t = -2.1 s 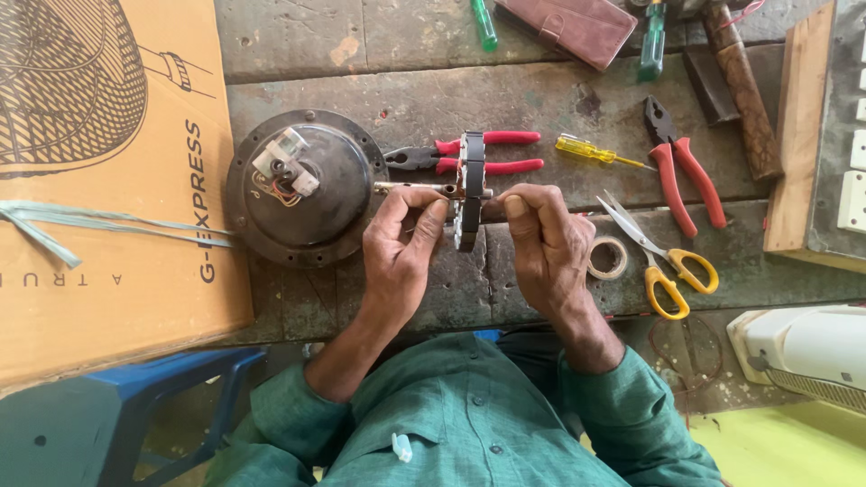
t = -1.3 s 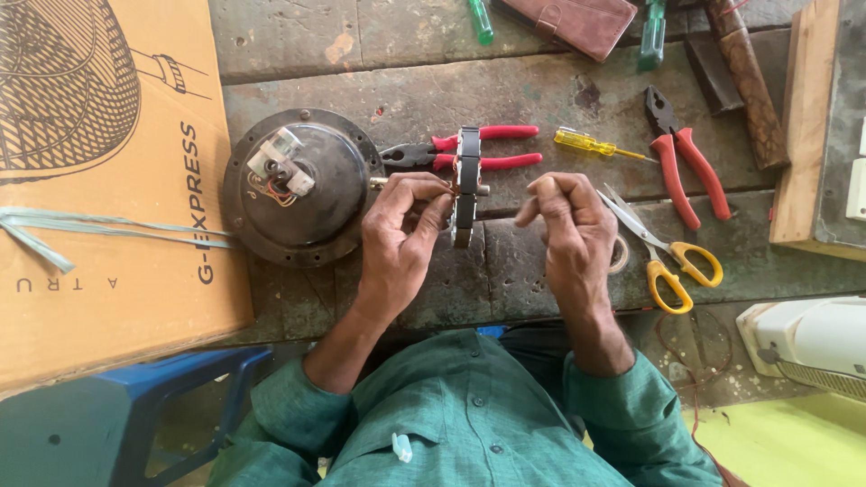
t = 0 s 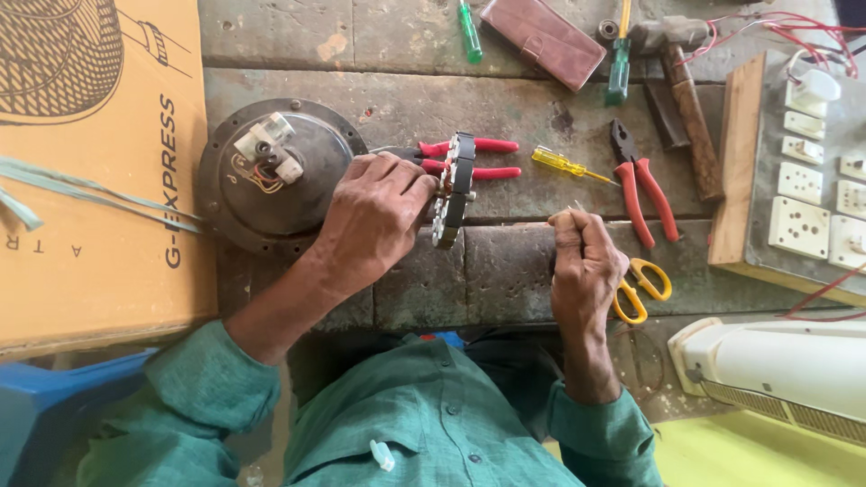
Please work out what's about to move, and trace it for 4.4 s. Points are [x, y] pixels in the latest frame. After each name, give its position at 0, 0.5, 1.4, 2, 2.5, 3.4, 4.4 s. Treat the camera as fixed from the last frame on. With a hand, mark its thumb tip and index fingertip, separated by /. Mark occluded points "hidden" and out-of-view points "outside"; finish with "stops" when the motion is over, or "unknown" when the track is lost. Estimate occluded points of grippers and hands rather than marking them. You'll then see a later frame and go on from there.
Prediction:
left hand: [422, 200]/[432, 183] [417, 199]/[429, 181] [441, 206]/[440, 187] [440, 199]/[423, 183] [438, 216]/[460, 176] [447, 201]/[454, 157] [449, 202]/[456, 162]
right hand: [564, 215]/[560, 220] [569, 193]/[566, 196] [570, 185]/[565, 189] [570, 161]/[565, 163] [527, 78]/[527, 93] [541, 187]/[544, 182] [493, 266]/[496, 258]

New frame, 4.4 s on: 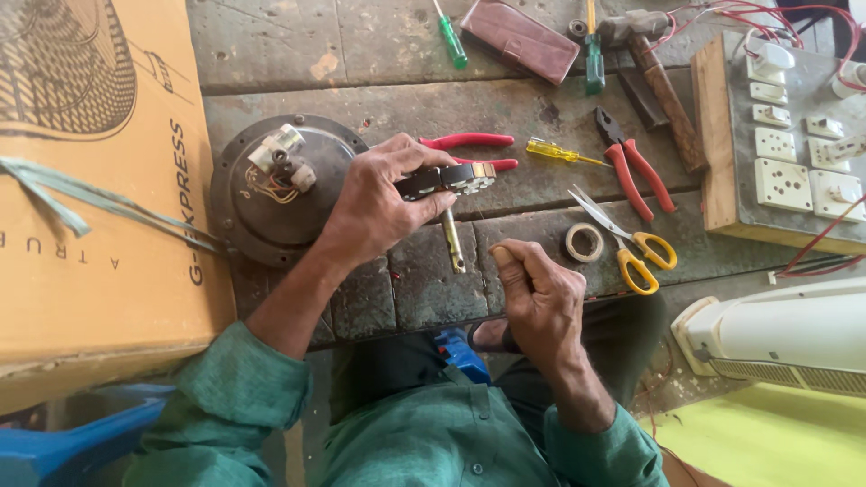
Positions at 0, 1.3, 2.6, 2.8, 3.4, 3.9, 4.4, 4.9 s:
left hand: [452, 200]/[455, 163] [453, 188]/[449, 161] [462, 217]/[455, 208] [457, 215]/[451, 209] [442, 204]/[435, 198] [441, 203]/[434, 198] [447, 202]/[437, 197] [447, 203]/[418, 212]
right hand: [498, 255]/[500, 247] [489, 313]/[485, 300] [466, 90]/[462, 88] [466, 89]/[462, 88] [459, 77]/[458, 78] [442, 82]/[442, 89] [438, 84]/[441, 95] [438, 84]/[441, 83]

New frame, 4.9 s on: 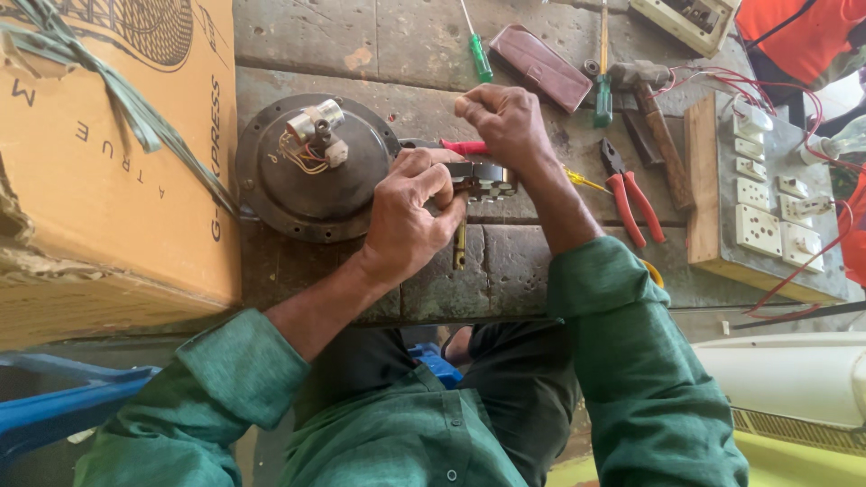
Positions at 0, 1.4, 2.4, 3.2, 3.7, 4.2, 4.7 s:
left hand: [463, 201]/[438, 203] [462, 195]/[465, 159] [462, 197]/[467, 160] [463, 196]/[463, 163] [466, 189]/[466, 145] [457, 197]/[480, 193] [470, 222]/[468, 213]
right hand: [460, 103]/[461, 104] [542, 88]/[543, 94] [535, 194]/[540, 190] [522, 223]/[528, 217] [495, 289]/[498, 277] [481, 275]/[479, 260] [485, 131]/[484, 127]

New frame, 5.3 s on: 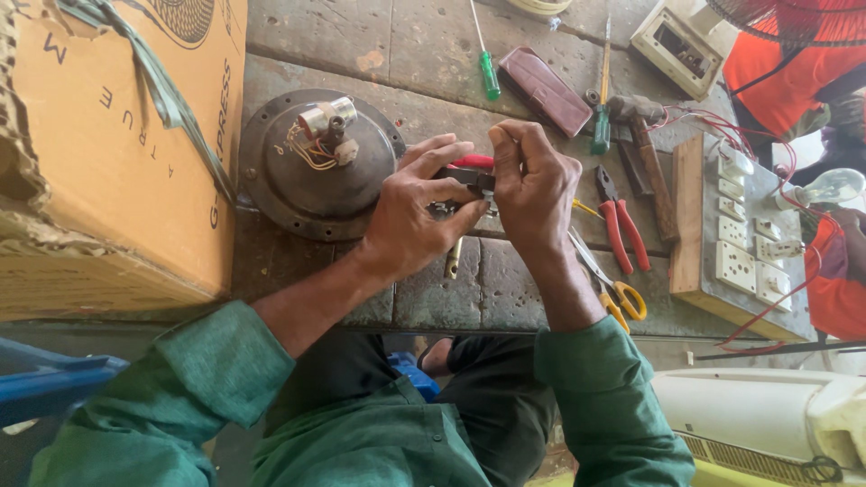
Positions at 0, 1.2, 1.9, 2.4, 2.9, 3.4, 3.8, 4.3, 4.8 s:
black fan motor stator with metal shaft: [465, 185] [466, 184] [474, 185] [476, 185] [474, 198] [475, 191] [474, 190] [474, 187] [483, 194]
left hand: [479, 209]/[475, 199] [472, 202]/[466, 195] [473, 203]/[459, 203] [468, 201]/[446, 201] [472, 214]/[476, 175] [475, 208]/[478, 171] [477, 209]/[475, 174] [474, 201]/[473, 170] [474, 205]/[491, 182]
right hand: [497, 129]/[500, 131] [483, 128]/[483, 133] [463, 140]/[464, 149] [465, 143]/[465, 149] [460, 149]/[462, 150] [543, 152]/[538, 154] [519, 213]/[521, 205] [490, 276]/[492, 264] [494, 282]/[497, 262]

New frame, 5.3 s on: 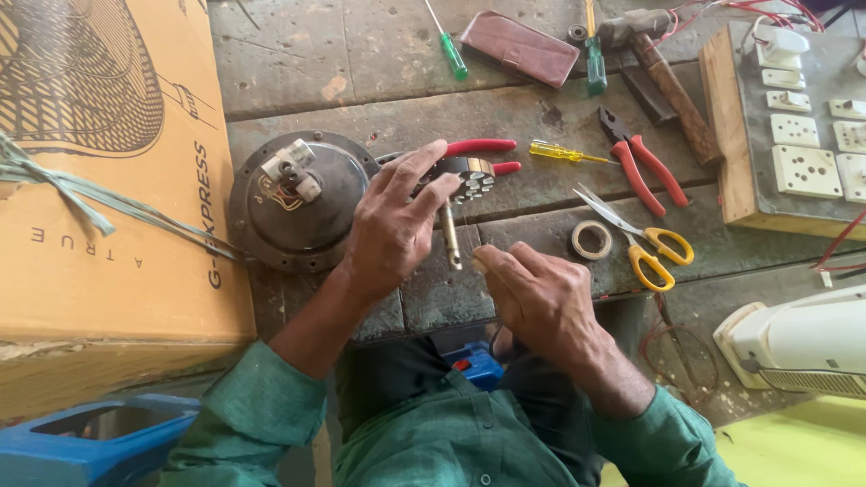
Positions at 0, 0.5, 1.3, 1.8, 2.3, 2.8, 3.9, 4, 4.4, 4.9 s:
black fan motor stator with metal shaft: [455, 180] [444, 195] [435, 197] [442, 196] [445, 193] [446, 191] [448, 194] [444, 192] [441, 186] [437, 188]
left hand: [441, 196]/[456, 174] [460, 223]/[452, 213] [449, 210]/[438, 201] [439, 205]/[428, 200] [437, 200]/[422, 200] [441, 204]/[423, 208] [439, 202]/[449, 169] [437, 204]/[443, 170] [437, 207]/[442, 169] [440, 210]/[448, 175]
right hand: [487, 270]/[481, 251] [475, 200]/[469, 191] [445, 155]/[449, 151] [442, 155]/[445, 150] [442, 150]/[444, 157] [452, 141]/[454, 148] [459, 150]/[460, 155] [463, 146]/[463, 152] [477, 123]/[481, 123] [472, 179]/[480, 174]

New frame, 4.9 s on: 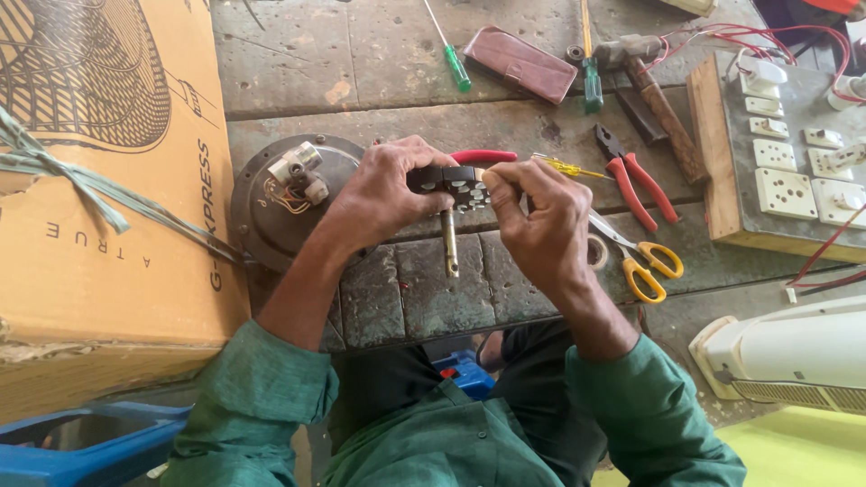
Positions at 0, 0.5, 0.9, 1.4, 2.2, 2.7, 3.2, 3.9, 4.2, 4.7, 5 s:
black fan motor stator with metal shaft: [449, 184] [455, 178] [453, 188] [455, 201] [446, 175] [454, 186] [454, 185] [455, 187] [455, 183] [456, 199] [456, 187]
left hand: [451, 206]/[460, 171] [453, 198]/[455, 162] [451, 198]/[435, 165] [452, 213]/[443, 173] [463, 196]/[451, 179] [451, 194]/[442, 188] [447, 195]/[437, 192] [450, 200]/[432, 198] [462, 208]/[437, 191] [457, 209]/[442, 150] [458, 202]/[447, 168]
right hand: [489, 175]/[496, 171] [480, 224]/[485, 220] [478, 271]/[477, 260] [469, 292]/[449, 273] [450, 214]/[451, 202] [470, 135]/[473, 131] [471, 144]/[470, 147] [468, 151]/[469, 153] [487, 133]/[489, 137] [496, 125]/[500, 125] [476, 115]/[481, 116]

